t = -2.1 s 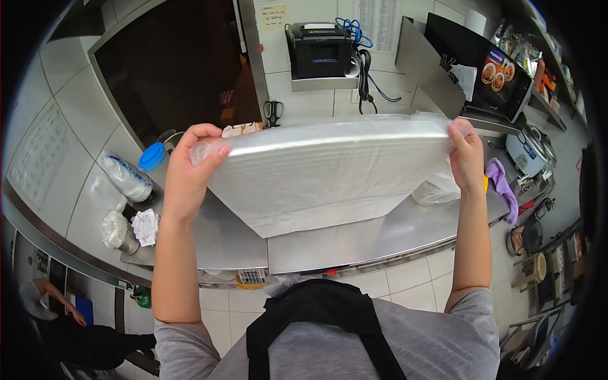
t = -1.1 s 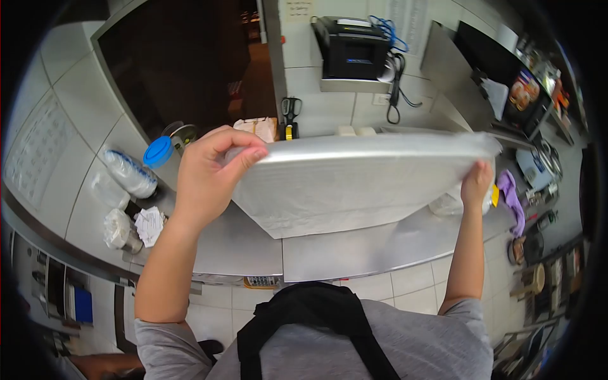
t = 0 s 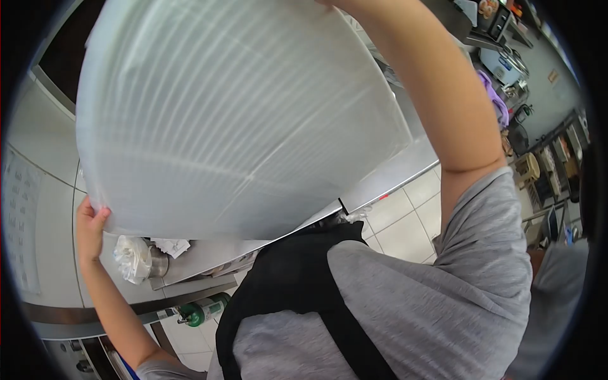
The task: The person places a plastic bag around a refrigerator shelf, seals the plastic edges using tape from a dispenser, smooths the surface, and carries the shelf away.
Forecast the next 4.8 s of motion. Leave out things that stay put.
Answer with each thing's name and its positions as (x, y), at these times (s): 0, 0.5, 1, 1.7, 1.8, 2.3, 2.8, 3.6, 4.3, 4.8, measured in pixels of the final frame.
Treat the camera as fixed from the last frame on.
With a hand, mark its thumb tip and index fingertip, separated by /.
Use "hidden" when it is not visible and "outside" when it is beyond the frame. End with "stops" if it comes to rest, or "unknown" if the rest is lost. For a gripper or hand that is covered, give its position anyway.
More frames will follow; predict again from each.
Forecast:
white refrigerator shelf in a clear plastic bag: (242, 128) (233, 161) (230, 188) (237, 181) (248, 177) (281, 156) (313, 130) (261, 165) (212, 200) (219, 225)
left hand: (110, 211)/(107, 192) (178, 232)/(192, 212) (114, 207)/(92, 197) (86, 215)/(93, 188) (103, 214)/(105, 189) (138, 212)/(138, 194) (122, 219)/(125, 198) (122, 227)/(125, 201) (132, 247)/(142, 217) (138, 275)/(143, 272)
right hand: outside (81, 103)/(110, 63) (87, 184)/(101, 149) (111, 197)/(106, 173) (117, 196)/(108, 173) (345, 85)/(326, 45) (417, 66)/(412, 61) (421, 72)/(413, 58) (280, 135)/(265, 89) (386, 160)/(384, 119)

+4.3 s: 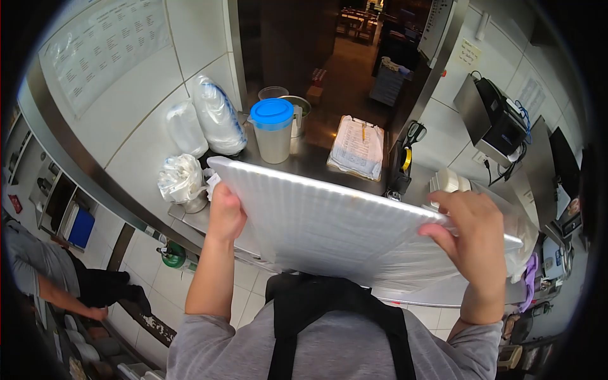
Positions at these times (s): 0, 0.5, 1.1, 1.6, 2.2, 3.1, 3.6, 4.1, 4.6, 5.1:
white refrigerator shelf in a clear plastic bag: (347, 233) (339, 253) (285, 208) (295, 189) (305, 201) (390, 176) (395, 177) (407, 184) (399, 218) (397, 225)
strip of clear tape: hidden hidden hidden hidden hidden hidden (403, 179) (451, 202) (465, 256) (443, 253)
left hand: (232, 196)/(252, 178) (208, 216)/(207, 214) (166, 269)/(156, 248) (260, 272)/(247, 260) (334, 167)/(366, 169) (376, 118)/(383, 121) (381, 123)/(387, 123) (417, 179)/(419, 163) (426, 234)/(442, 217) (417, 236)/(436, 226)
right hand: (424, 234)/(438, 201) (458, 291)/(473, 268) (326, 133)/(322, 120) (344, 87)/(343, 79) (345, 84)/(340, 78) (402, 168)/(398, 174) (400, 182)/(399, 188) (453, 204)/(446, 207) (468, 262)/(462, 266) (449, 259)/(434, 234)

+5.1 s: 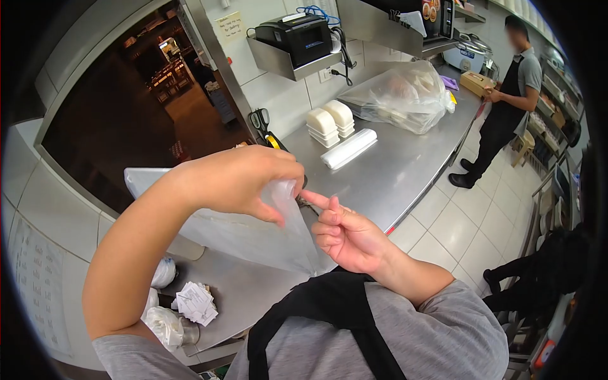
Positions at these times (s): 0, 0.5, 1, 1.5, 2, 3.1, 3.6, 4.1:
white refrigerator shelf in a clear plastic bag: (252, 233) (251, 227) (243, 230) (237, 234) (230, 226) (230, 225) (227, 234) (219, 242)
strip of clear tape: (329, 195) (304, 191) (294, 202) (300, 199) (291, 199) hidden hidden hidden
left hand: (280, 218)/(282, 196) (280, 200)/(282, 188) (277, 202)/(282, 187) (283, 197)/(282, 185) (280, 196)/(289, 181) (283, 199)/(279, 168) (217, 214)/(214, 178) (146, 237)/(144, 232)
right hand: (335, 194)/(307, 190) (315, 189)/(309, 192) (296, 193)/(299, 209) (310, 199)/(306, 210) (294, 205)/(288, 204) (261, 202)/(269, 192) (287, 190)/(283, 182) (367, 157)/(361, 157)

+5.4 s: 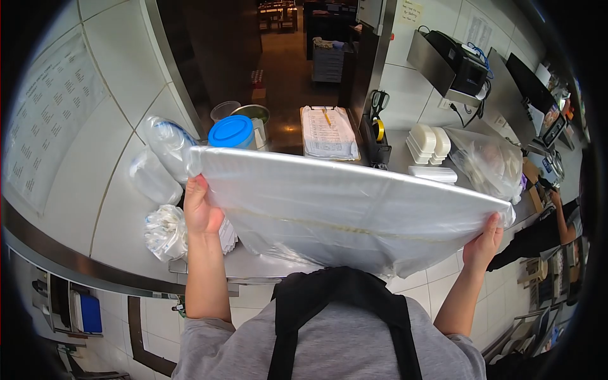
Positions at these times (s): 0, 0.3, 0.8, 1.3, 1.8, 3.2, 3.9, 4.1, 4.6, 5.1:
white refrigerator shelf in a clear plastic bag: (337, 214) (352, 230) (345, 275) (339, 251) (340, 254) (204, 204) (351, 222) (388, 210) (402, 210) (393, 203)
strip of clear tape: hidden hidden hidden hidden (392, 159) (299, 49) (429, 186) (447, 163) (471, 141) (470, 98)
left hand: (194, 177)/(207, 160) (192, 201)/(204, 186) (172, 203)/(177, 206) (176, 211)/(166, 200) (174, 225)/(163, 212) (143, 180)/(149, 169) (370, 190)/(359, 180) (383, 173)/(377, 161) (412, 175)/(404, 164) (448, 160)/(429, 146)
right hand: (494, 218)/(488, 204) (467, 260)/(469, 233) (416, 145)/(409, 146) (383, 133)/(381, 140) (394, 158)/(398, 163) (325, 120)/(300, 49) (412, 215)/(429, 186) (432, 196)/(447, 164) (456, 177)/(468, 142) (464, 152)/(471, 98)

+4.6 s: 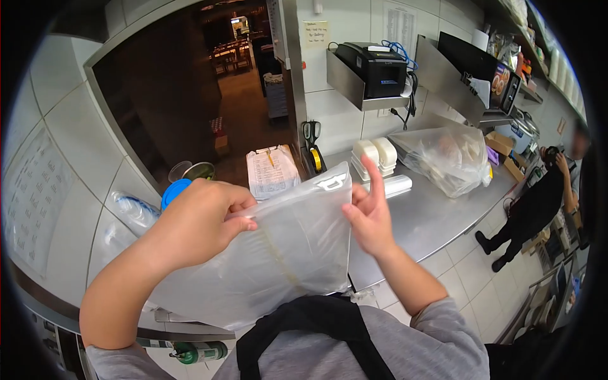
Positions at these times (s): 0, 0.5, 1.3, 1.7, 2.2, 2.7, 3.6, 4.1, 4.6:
white refrigerator shelf in a clear plastic bag: (266, 255) (253, 251) (254, 245) (246, 250) (247, 264) (238, 261) (244, 251) (241, 251) (252, 247)
strip of clear tape: (361, 158) (331, 117) (317, 170) (311, 172) (316, 173) (307, 188) (306, 189) (310, 194) (309, 194)
left hand: (254, 227)/(247, 217) (305, 198)/(288, 188) (295, 184)/(296, 176) (296, 185)/(296, 180) (294, 188)/(287, 182) (290, 185)/(289, 175) (296, 191)/(302, 181) (296, 192)/(297, 183) (301, 195)/(292, 188)
right hand: (344, 204)/(363, 158) (334, 179)/(336, 115) (322, 165)/(320, 187) (314, 163)/(315, 186) (314, 175)/(322, 192) (313, 195)/(328, 208) (316, 193)/(321, 210) (316, 196)/(312, 208) (311, 198)/(325, 219)

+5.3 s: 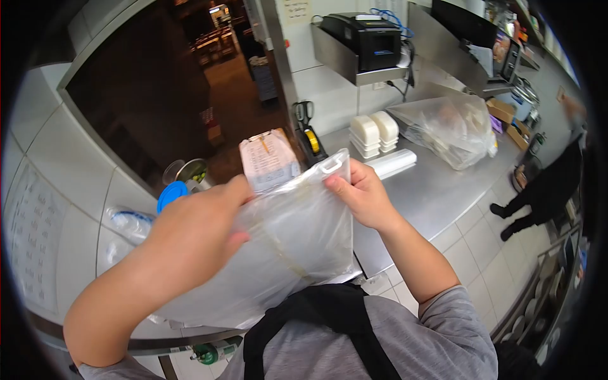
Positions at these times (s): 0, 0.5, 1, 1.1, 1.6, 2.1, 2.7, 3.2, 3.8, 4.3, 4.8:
white refrigerator shelf in a clear plastic bag: (271, 252) (224, 267) (199, 280) (201, 280) (171, 283) (162, 296) (160, 302) (160, 311) (158, 312) (159, 311) (160, 317)
left hand: (241, 237)/(241, 205) (139, 281)/(134, 274) (141, 284)/(134, 283) (142, 286)/(136, 282) (123, 280)/(119, 279) (129, 295)/(122, 288) (131, 295)/(123, 293) (130, 303)/(122, 301) (132, 309)/(113, 304) (135, 308)/(122, 303) (130, 310)/(122, 305)
right hand: (325, 181)/(316, 176) (303, 203)/(312, 166) (278, 187)/(275, 179) (291, 183)/(286, 175) (236, 223)/(253, 189) (186, 257)/(183, 247) (178, 265)/(176, 258) (141, 305)/(138, 304) (142, 311)/(135, 306) (141, 308)/(133, 303) (131, 301)/(135, 288)

